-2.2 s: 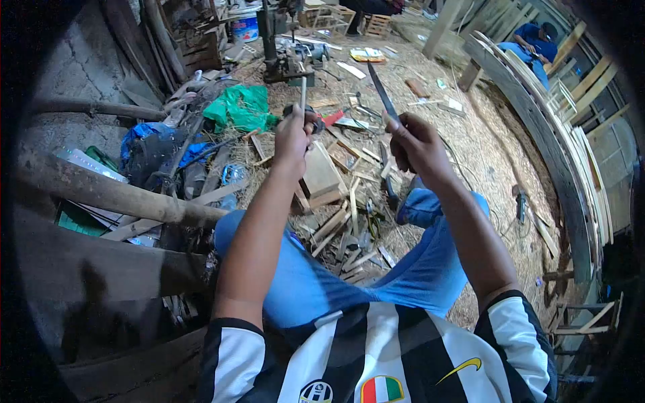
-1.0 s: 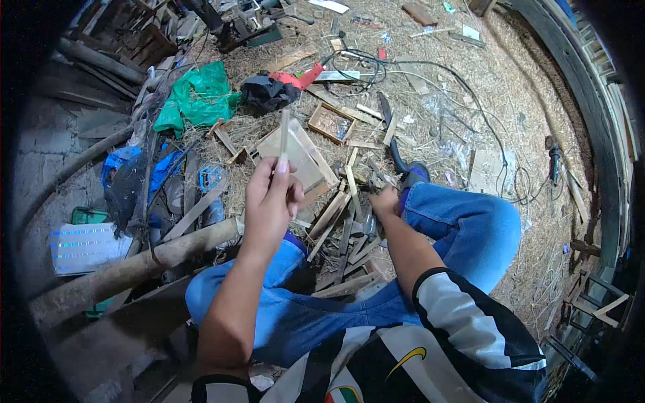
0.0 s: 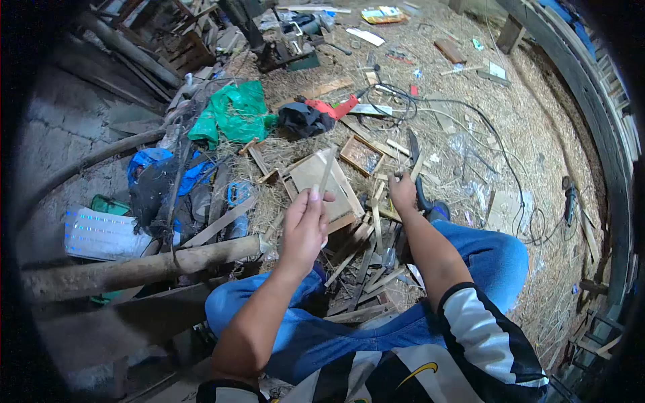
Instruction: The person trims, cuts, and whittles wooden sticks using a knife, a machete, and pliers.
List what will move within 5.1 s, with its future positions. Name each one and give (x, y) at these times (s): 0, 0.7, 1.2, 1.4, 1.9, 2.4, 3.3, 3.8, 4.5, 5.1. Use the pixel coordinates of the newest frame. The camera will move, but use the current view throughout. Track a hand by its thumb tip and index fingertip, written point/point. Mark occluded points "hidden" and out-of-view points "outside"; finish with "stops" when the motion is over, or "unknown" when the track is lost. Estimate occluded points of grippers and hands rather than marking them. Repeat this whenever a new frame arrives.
thin wooden stick: (326, 176) (334, 233) (297, 200) (280, 176) (278, 186) (270, 171) (273, 148) (279, 153) (286, 161) (297, 173)
pointed knife with dark handle: (392, 203) (372, 130) (344, 121) (341, 122) (289, 156) (272, 180) (272, 165) (277, 171) (280, 182) (331, 113)
left hand: (315, 191)/(332, 199) (320, 224)/(348, 237) (290, 195)/(307, 212) (273, 185)/(287, 202) (278, 187)/(281, 202) (265, 187)/(276, 203) (272, 166)/(282, 179) (275, 172)/(283, 186) (280, 179)/(288, 203) (292, 189)/(299, 211)
right hand: (390, 175)/(399, 175) (337, 175)/(350, 182) (331, 146)/(339, 160) (338, 129)/(338, 148) (302, 164)/(317, 160) (294, 186)/(310, 176) (293, 168)/(309, 160) (297, 172)/(314, 166) (302, 177)/(314, 168) (346, 118)/(355, 115)

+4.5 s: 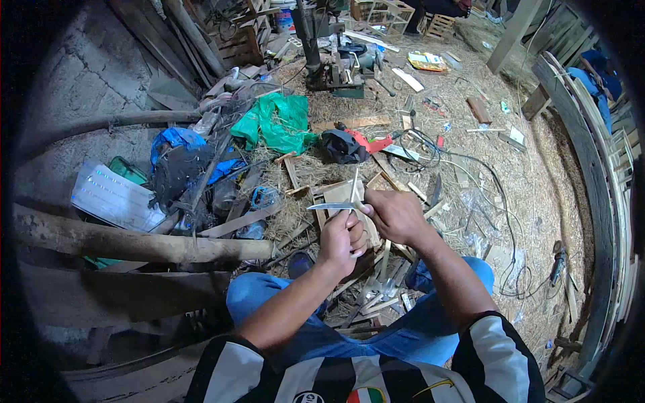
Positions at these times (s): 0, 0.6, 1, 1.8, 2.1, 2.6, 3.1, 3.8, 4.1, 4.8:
thin wooden stick: (354, 191) (360, 203) (356, 192) (354, 192) (356, 203) (366, 182) (361, 190) (359, 198) (359, 198) (357, 193)
pointed knife with dark handle: (344, 207) (396, 162) (353, 205) (357, 197) (403, 156) (357, 205) (361, 198) (350, 211) (355, 203) (363, 196)
left hand: (344, 204)/(348, 226) (351, 214)/(355, 234) (349, 206)/(357, 220) (346, 204)/(350, 224) (348, 214)/(352, 233) (353, 206)/(364, 220) (349, 208)/(357, 226) (349, 211)/(350, 229) (348, 209)/(348, 230) (350, 210)/(359, 226)
right hand: (364, 208)/(373, 202) (407, 170)/(412, 169) (372, 212)/(383, 205) (374, 199)/(384, 195) (414, 168)/(421, 170) (376, 211)/(387, 206) (380, 200)/(389, 195) (369, 217)/(378, 212) (373, 205)/(384, 202) (379, 205)/(389, 201)

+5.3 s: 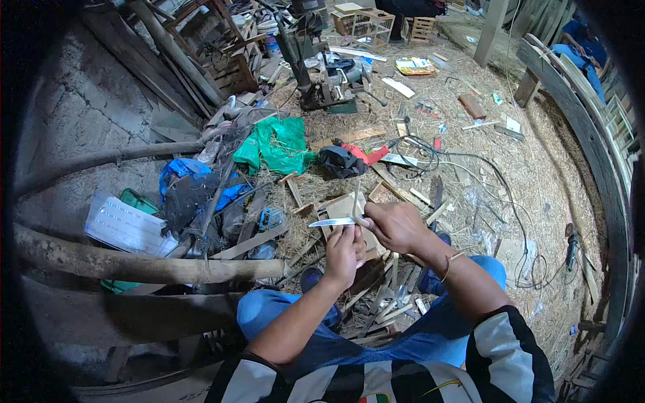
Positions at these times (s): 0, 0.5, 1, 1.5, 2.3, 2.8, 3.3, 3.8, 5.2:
pointed knife with dark handle: (345, 221) (358, 194) (356, 199) (344, 218) (351, 211) (374, 174) (344, 221) (360, 191) (338, 221)
left hand: (348, 220)/(357, 232) (341, 216)/(349, 232) (338, 220)/(346, 237) (341, 220)/(343, 240) (345, 221)/(350, 240) (339, 222)/(351, 237) (347, 221)/(357, 237) (338, 218)/(348, 235) (334, 224)/(344, 242)
right hand: (363, 223)/(374, 216) (375, 196)/(386, 194) (374, 206)/(382, 202) (363, 220)/(371, 216) (368, 214)/(378, 207) (388, 182)/(397, 181) (364, 221)/(374, 215) (383, 197)/(389, 194) (360, 227)/(370, 220)

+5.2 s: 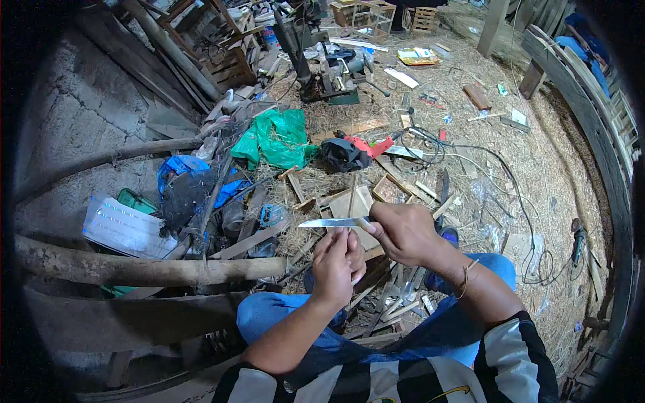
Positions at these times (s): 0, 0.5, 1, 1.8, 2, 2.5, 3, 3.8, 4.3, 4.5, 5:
thin wooden stick: (352, 203) (355, 207) (349, 215) (354, 211) (358, 216) (354, 210) (350, 209) (350, 206) (356, 207) (364, 222) (351, 209)
pointed knife with dark handle: (343, 222) (356, 204) (413, 150) (361, 200) (401, 157) (343, 228) (364, 195) (341, 224) (358, 212) (408, 157) (339, 226)
left hand: (339, 225)/(350, 245) (345, 226)/(343, 248) (339, 230)/(334, 255) (346, 226)/(350, 247) (346, 229)/(350, 251) (348, 226)/(354, 241) (340, 223)/(348, 243) (343, 223)/(357, 234) (346, 226)/(357, 242) (347, 237)/(357, 256) (341, 225)/(345, 242)
right hand: (368, 227)/(378, 220) (376, 206)/(387, 200) (414, 161)/(420, 163) (381, 206)/(390, 202) (408, 168)/(417, 170) (364, 230)/(377, 223) (385, 199)/(398, 194) (364, 229)/(375, 221) (376, 211)/(387, 204) (418, 161)/(426, 163) (362, 230)/(374, 224)

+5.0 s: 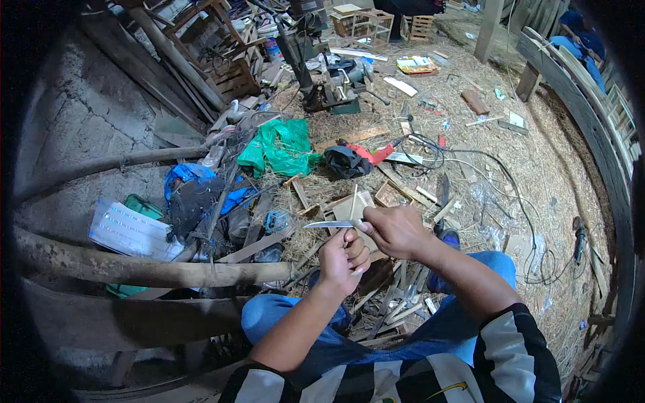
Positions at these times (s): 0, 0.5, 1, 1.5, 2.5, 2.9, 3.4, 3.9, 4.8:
pointed knife with dark handle: (342, 224) (358, 208) (359, 196) (349, 225) (348, 225) (386, 168) (353, 214) (402, 161) (403, 160)
left hand: (344, 223)/(347, 238) (342, 222)/(346, 241) (342, 222)/(351, 237) (345, 223)/(357, 237) (349, 225)/(359, 241) (345, 227)/(357, 242) (345, 226)/(355, 244) (338, 229)/(349, 245) (347, 230)/(358, 246)
right hand: (363, 227)/(374, 222) (376, 207)/(384, 202) (379, 201)/(388, 200) (369, 226)/(383, 220) (370, 227)/(382, 221) (402, 175)/(410, 181) (372, 218)/(386, 212) (410, 164)/(419, 171) (410, 166)/(418, 169)

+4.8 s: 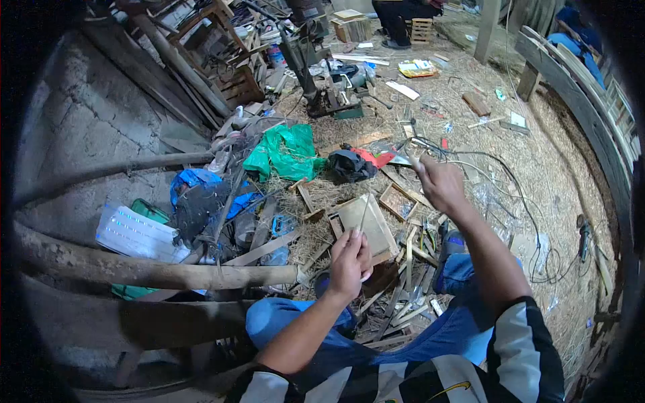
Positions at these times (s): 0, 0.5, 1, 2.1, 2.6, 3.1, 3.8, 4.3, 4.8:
thin wooden stick: (364, 215) (362, 211) (363, 212) (361, 216) (365, 211) (361, 207) (347, 204) (367, 206) (359, 206)
pointed knife with dark handle: (405, 160) (353, 224) (380, 178) (405, 160) (388, 208) (380, 207) (413, 171) (374, 214) (423, 167)
left hand: (352, 229)/(363, 244) (355, 225)/(366, 235) (349, 225)/(363, 237) (355, 236)/(364, 246) (360, 227)/(370, 233) (357, 224)/(367, 234) (344, 220)/(356, 229) (359, 223)/(369, 228) (352, 222)/(368, 229)
right hand: (412, 166)/(420, 168) (374, 227)/(385, 222) (398, 186)/(408, 186) (416, 163)/(423, 169) (368, 216)/(376, 210) (371, 210)/(383, 214) (411, 168)/(416, 167) (367, 214)/(376, 215) (419, 166)/(426, 169)

